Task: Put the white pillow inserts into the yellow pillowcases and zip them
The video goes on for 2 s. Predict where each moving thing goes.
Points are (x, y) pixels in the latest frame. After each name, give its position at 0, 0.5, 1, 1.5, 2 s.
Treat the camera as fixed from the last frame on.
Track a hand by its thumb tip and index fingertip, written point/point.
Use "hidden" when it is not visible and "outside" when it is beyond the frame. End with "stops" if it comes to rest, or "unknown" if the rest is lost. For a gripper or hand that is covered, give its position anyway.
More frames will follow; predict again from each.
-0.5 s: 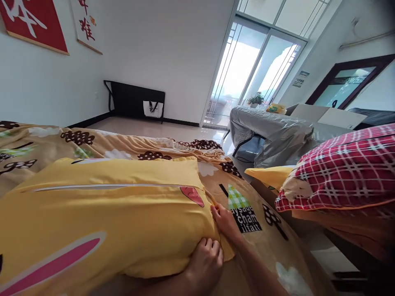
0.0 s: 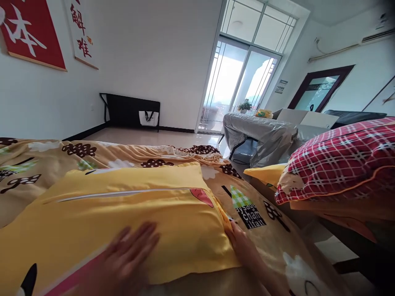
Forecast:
yellow cartoon pillowcase: (123, 222) (126, 224) (130, 218) stops
left hand: (152, 273)/(162, 241) (91, 229)/(103, 216) (111, 201)/(104, 208) (115, 191)/(109, 196) (91, 197)/(92, 195)
right hand: (226, 228)/(223, 224) (199, 194)/(192, 189) (193, 186)/(197, 190) (184, 199)/(180, 186) (214, 223)/(213, 206)

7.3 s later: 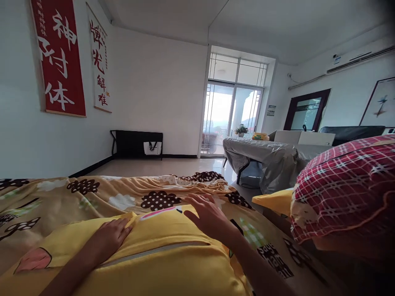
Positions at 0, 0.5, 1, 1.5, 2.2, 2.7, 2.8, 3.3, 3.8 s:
yellow cartoon pillowcase: (136, 257) (142, 241) (140, 250) (137, 251) (127, 273) (126, 275) (130, 268) (125, 275) (122, 280)
white pillow insert: hidden hidden hidden (115, 256) (114, 259) (115, 255) (118, 248) (119, 251) (119, 254)
left hand: (130, 226)/(132, 223) (131, 241)/(138, 218) (164, 239)/(163, 232) (177, 230)/(180, 229) (200, 255)/(202, 251) (199, 237)/(198, 242) (202, 231)/(202, 235) unknown
right hand: (186, 211)/(184, 202) (183, 244)/(185, 228) (195, 242)/(188, 240) (187, 230)/(189, 226) (199, 219)/(197, 216) (210, 221)/(201, 218) (209, 218)/(201, 216) (202, 218)/(197, 212) (206, 220)/(199, 212)

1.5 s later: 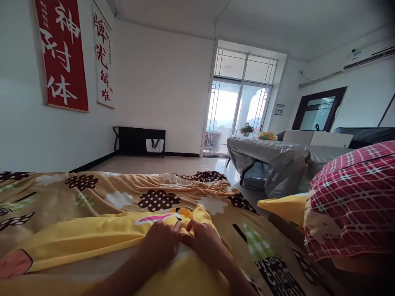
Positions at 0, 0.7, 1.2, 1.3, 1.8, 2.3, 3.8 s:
yellow cartoon pillowcase: (127, 259) (111, 288) (112, 287) (117, 279) (111, 287) (108, 292) (112, 295)
white pillow insert: (102, 265) (97, 270) (100, 264) (105, 256) (106, 259) (107, 262) hidden
left hand: (173, 237)/(177, 236) (197, 271)/(199, 265) (197, 247)/(196, 252) (201, 240)/(200, 243) unknown
right hand: (184, 237)/(187, 232) (198, 225)/(196, 222) (210, 229)/(200, 224) (209, 225)/(201, 221) (202, 224)/(196, 217) (207, 226)/(198, 217) (210, 224)/(202, 214)

